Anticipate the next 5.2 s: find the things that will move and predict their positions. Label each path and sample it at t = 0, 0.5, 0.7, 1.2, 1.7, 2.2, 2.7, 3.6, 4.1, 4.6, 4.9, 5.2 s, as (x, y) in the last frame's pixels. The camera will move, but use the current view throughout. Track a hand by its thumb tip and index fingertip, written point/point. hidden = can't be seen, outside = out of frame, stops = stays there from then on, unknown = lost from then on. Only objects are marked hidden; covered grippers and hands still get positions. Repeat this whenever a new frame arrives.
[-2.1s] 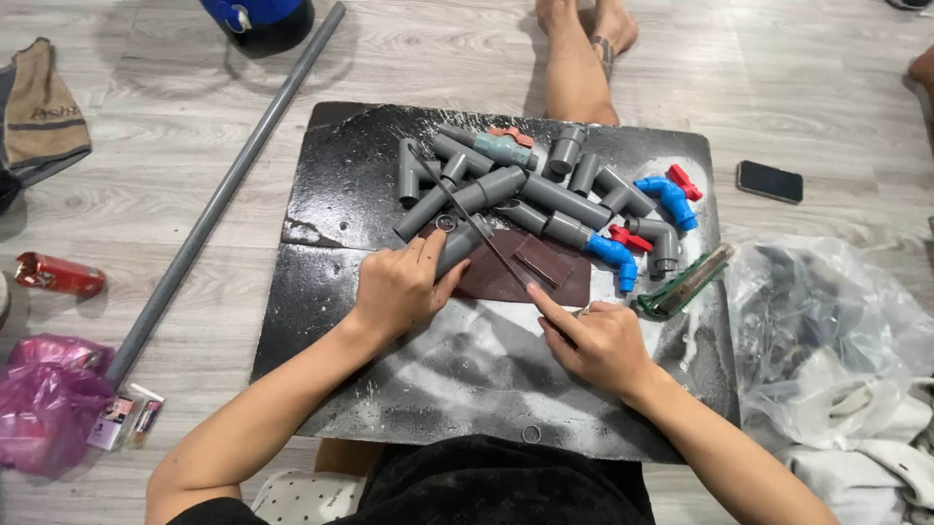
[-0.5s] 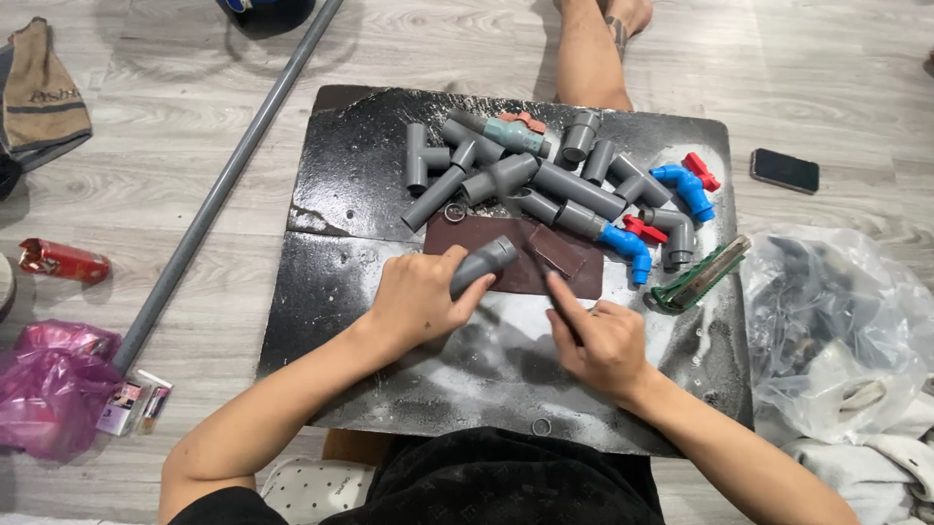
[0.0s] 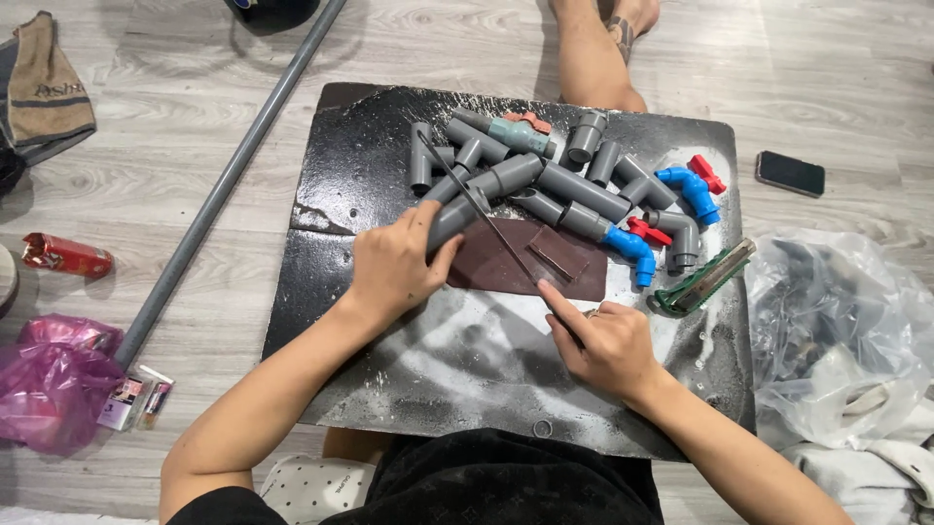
gray PVC elbow fitting: (451, 220) (478, 253) (489, 264) stops
hacksaw blade: (489, 222) (520, 264) (532, 283) (516, 257) (520, 260) (509, 242) (516, 249) (519, 253) (506, 234) (503, 227) (505, 231) (517, 249)
left hand: (458, 237)/(435, 208) (482, 263)/(461, 247) (494, 272)/(468, 238) (492, 270)/(465, 249) (490, 273)/(472, 241) (495, 276)/(480, 240) (493, 273)/(475, 240) (496, 273)/(478, 239) (495, 275)/(478, 244) stops
right hand: (558, 312)/(543, 283) (587, 349)/(579, 308) (579, 348)/(576, 317) (576, 342)/(554, 287) (586, 347)/(549, 302) (575, 317)/(542, 277) (582, 329)/(547, 285) (581, 326)/(547, 282) (563, 306)/(529, 260) (555, 295)/(523, 247) (564, 310)/(532, 266) (582, 329)/(547, 284)

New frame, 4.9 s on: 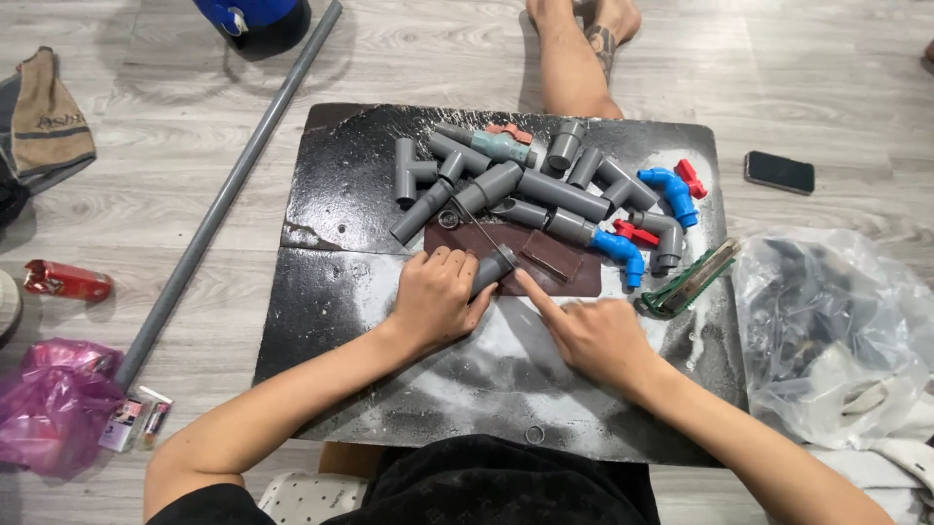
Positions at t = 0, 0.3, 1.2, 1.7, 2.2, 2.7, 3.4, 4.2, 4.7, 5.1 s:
gray PVC elbow fitting: (489, 271) (485, 270) (485, 264) (467, 251) (456, 245) (459, 252) (458, 242) (464, 251) stops
hacksaw blade: (490, 239) (503, 256) (496, 246) (487, 241) (482, 243) (483, 241) (478, 238) (490, 243) stops
left hand: (486, 285)/(469, 258) (487, 284)/(468, 256) (485, 280)/(466, 253) (473, 269)/(448, 242) (463, 263)/(438, 240) (466, 268)/(447, 239) (461, 258)/(442, 229) (470, 268)/(452, 240) (471, 270)/(453, 234) (475, 271)/(457, 234)
right hand: (551, 314)/(518, 272) (569, 332)/(533, 289) (565, 318)/(529, 277) (553, 307)/(515, 266) (553, 309)/(516, 270) (548, 309)/(514, 272) (544, 309)/(536, 279) (554, 300)/(557, 294) stops

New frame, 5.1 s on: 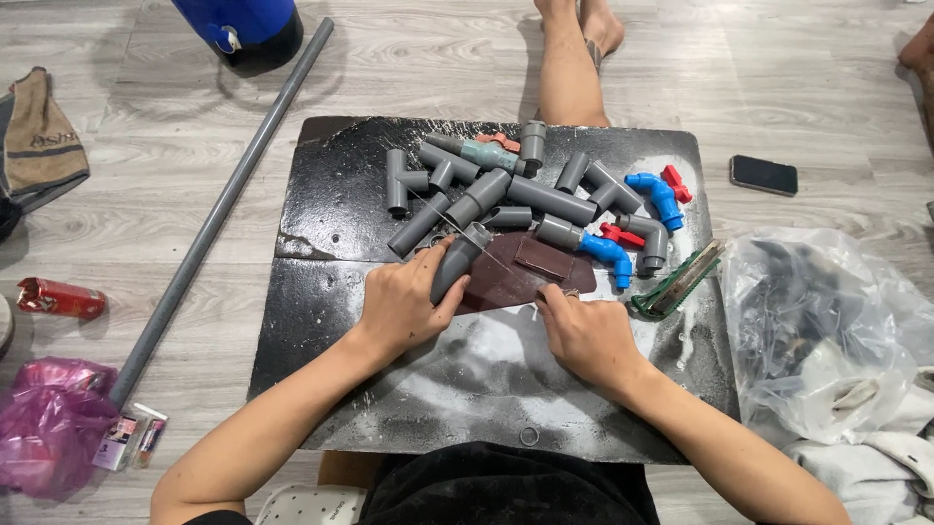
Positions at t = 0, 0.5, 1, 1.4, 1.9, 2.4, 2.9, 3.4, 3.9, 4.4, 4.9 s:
gray PVC elbow fitting: (457, 258) (455, 261) (432, 235) (431, 235) (430, 234) (433, 234) (439, 238) (439, 235) (439, 241) stops
hacksaw blade: (483, 251) (486, 251) (493, 218) (494, 226) (481, 236) (490, 248) (491, 249) (486, 245) stops
left hand: (464, 278)/(446, 243) (463, 273)/(461, 234) (440, 249)/(430, 217) (439, 248)/(429, 215) (439, 248)/(427, 217) (441, 250)/(427, 221) (444, 257)/(432, 231) (444, 255)/(429, 230) (447, 260)/(431, 229) (443, 257)/(431, 224) (440, 262)/(429, 232)
right hand: (544, 303)/(549, 301) (546, 301)/(548, 296) (562, 288)/(566, 278) (555, 287)/(568, 276) (558, 290)/(557, 281) (559, 298)/(554, 288) (559, 298)/(554, 287) (556, 295)/(551, 284) (551, 298)/(553, 292) stops

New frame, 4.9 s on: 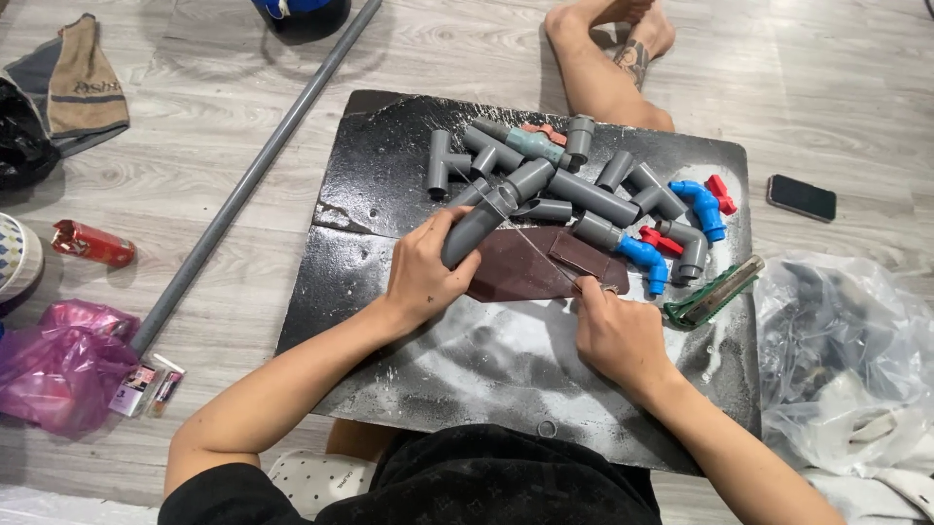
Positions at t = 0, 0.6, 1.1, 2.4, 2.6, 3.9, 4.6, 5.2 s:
gray PVC elbow fitting: (474, 226) (477, 228) (477, 227) (478, 231) (478, 231) (497, 250) (509, 273) (514, 272)
hacksaw blade: (521, 233) (523, 235) (524, 236) (528, 239) (527, 239) (526, 241) (524, 257) (528, 260)
left hand: (479, 247)/(472, 216) (481, 248)/(474, 218) (488, 242)/(472, 221) (488, 247)/(473, 223) (489, 249)/(474, 215) (504, 266)/(494, 231) (509, 282)/(494, 253) (512, 287)/(496, 256)
right hand: (584, 299)/(583, 285) (584, 301)/(584, 290) (587, 302)/(584, 290) (595, 311)/(588, 294) (593, 311)/(587, 294) (580, 315)/(564, 271) (580, 323)/(549, 280) (582, 328)/(551, 284)

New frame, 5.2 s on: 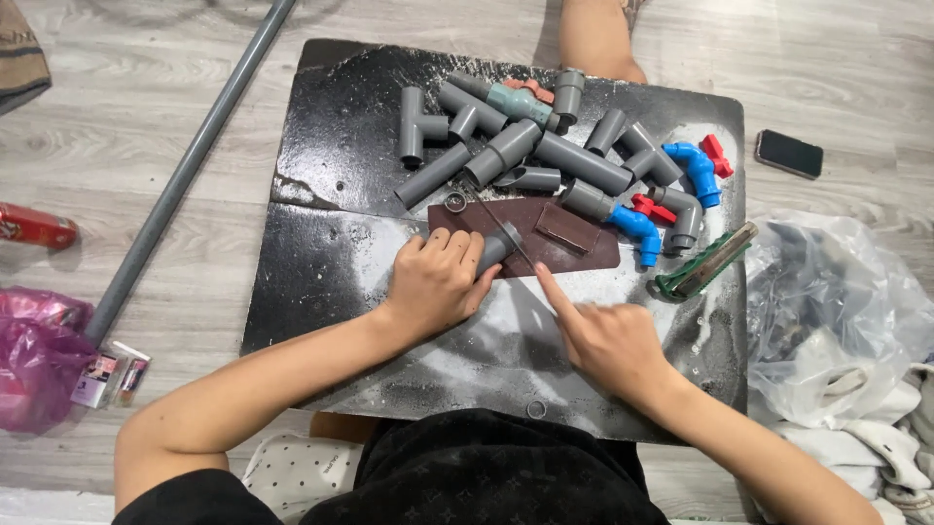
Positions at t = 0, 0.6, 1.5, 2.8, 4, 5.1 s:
gray PVC elbow fitting: (493, 249) (491, 254) (490, 253) (493, 252) (481, 228) (490, 237)
hacksaw blade: (508, 238) (498, 235) (499, 229) (494, 222) (503, 221) (511, 223)
left hand: (492, 265)/(474, 233) (486, 268)/(473, 236) (487, 270)/(471, 240) (491, 270)/(476, 238) (476, 249)/(460, 220) (487, 256)/(460, 238)
right hand: (566, 309)/(533, 264) (562, 317)/(529, 270) (555, 305)/(525, 259) (554, 297)/(525, 249) (570, 298)/(535, 245) (571, 300)/(540, 250)

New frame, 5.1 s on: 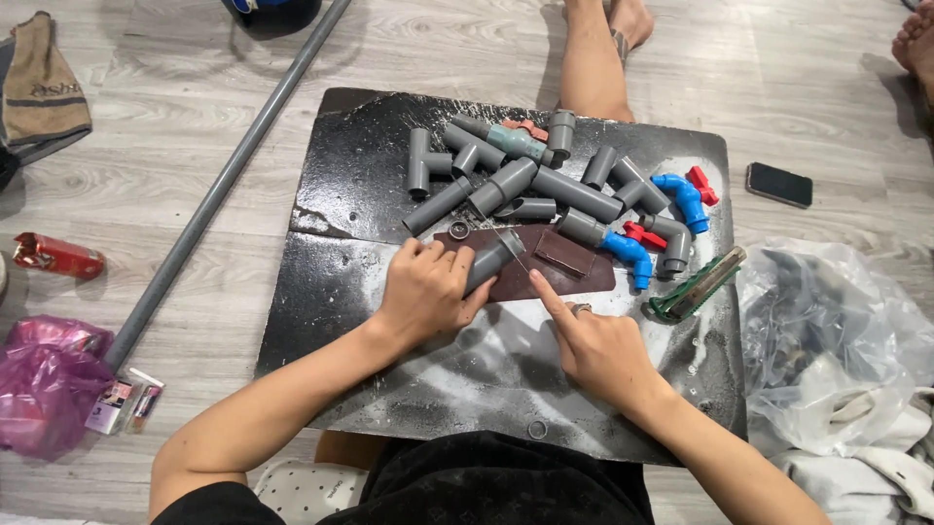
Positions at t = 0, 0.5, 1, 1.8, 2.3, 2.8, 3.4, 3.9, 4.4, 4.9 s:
gray PVC elbow fitting: (489, 261) (455, 232) (458, 231) (465, 244) (452, 235) (495, 269) stops
left hand: (486, 279)/(461, 262) (457, 245)/(429, 230) (465, 247)/(435, 235) (466, 260)/(441, 242) (455, 247)/(430, 238) (494, 283)/(477, 254) (492, 289)/(475, 263) (493, 290)/(481, 258) (492, 295)/(474, 267) (492, 292)/(472, 267)

